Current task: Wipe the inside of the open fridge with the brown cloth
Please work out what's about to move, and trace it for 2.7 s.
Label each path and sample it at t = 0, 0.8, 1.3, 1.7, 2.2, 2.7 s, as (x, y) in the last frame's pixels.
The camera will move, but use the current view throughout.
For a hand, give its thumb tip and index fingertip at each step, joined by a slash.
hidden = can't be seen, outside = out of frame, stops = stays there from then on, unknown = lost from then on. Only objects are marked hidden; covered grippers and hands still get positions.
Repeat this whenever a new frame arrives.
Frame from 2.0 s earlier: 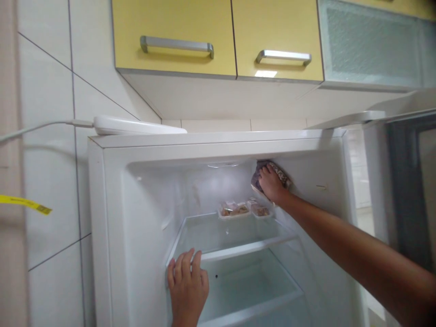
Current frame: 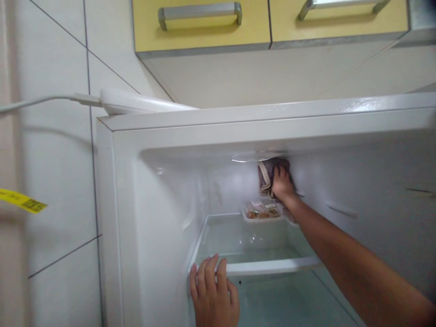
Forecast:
brown patterned cloth: (274, 176) (225, 185) (273, 177) (229, 177) (224, 204) (222, 200)
right hand: (274, 180)/(273, 167) (226, 194)/(217, 193) (267, 177)/(278, 170) (223, 188)/(218, 175) (219, 211)/(216, 212) (217, 199)/(215, 199)

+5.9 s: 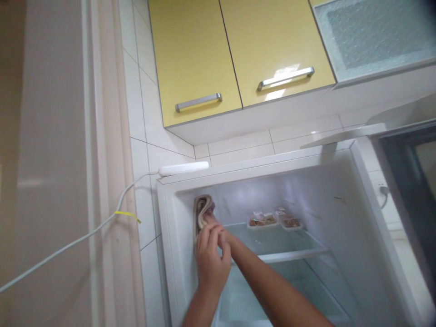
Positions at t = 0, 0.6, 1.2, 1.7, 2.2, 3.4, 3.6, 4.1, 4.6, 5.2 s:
brown patterned cloth: (204, 213) (205, 221) (212, 212) (216, 212) (209, 226) (215, 214) (216, 212) (206, 203) (199, 205) (213, 196)
left hand: (220, 238)/(225, 229) (217, 235)/(216, 226) (219, 220)/(222, 212) (223, 222)/(224, 219) (219, 244)/(223, 234) unknown

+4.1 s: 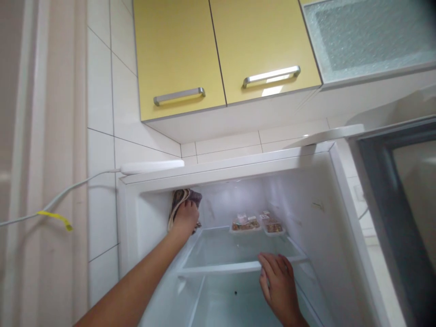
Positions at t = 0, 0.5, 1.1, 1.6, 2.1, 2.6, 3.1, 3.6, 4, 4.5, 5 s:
brown patterned cloth: (184, 206) (173, 209) (195, 198) (196, 210) (207, 226) (184, 207) (191, 193) (193, 193) (183, 195) (282, 186) (248, 187)
left hand: (193, 214)/(195, 215) (175, 221)/(183, 217) (202, 209)/(204, 201) (206, 214)/(208, 215) (206, 218)/(210, 218) (158, 195)/(186, 182) (166, 169)/(184, 157) (162, 175)/(182, 160) (164, 184)/(179, 180) (277, 171)/(288, 172) unknown

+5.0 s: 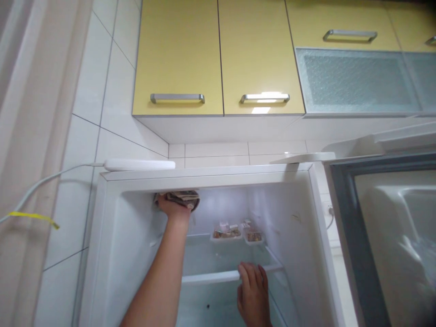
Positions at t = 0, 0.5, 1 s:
brown patterned cloth: (236, 196) (216, 195) hidden

